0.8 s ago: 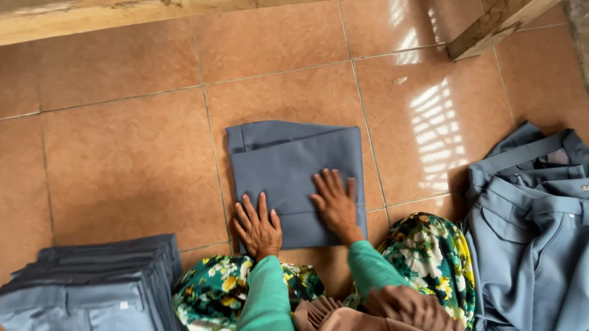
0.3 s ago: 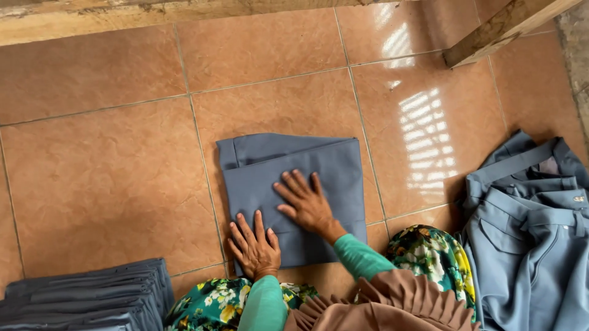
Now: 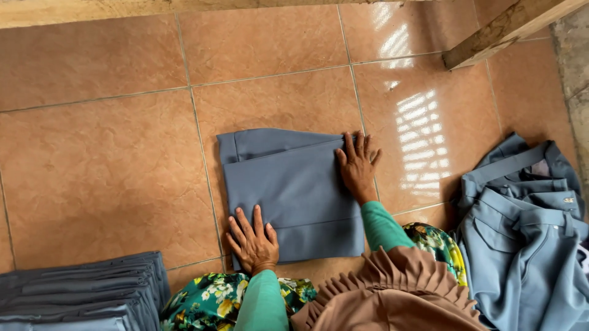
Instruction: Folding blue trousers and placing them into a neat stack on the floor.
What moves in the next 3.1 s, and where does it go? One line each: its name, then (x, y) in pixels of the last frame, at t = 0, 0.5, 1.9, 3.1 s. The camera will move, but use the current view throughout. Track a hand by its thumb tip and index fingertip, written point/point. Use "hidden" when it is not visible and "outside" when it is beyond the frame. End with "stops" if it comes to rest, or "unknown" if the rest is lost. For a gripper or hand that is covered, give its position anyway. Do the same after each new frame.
folded blue trousers: (292, 196) (292, 196) (270, 245) (293, 242)
left hand: (266, 224)/(256, 206) (269, 227)/(258, 208) (314, 269)/(264, 241) (292, 309)/(274, 281)
right hand: (336, 152)/(345, 134) (330, 230)/(333, 210) (310, 279)/(308, 270) (358, 212)/(358, 214)

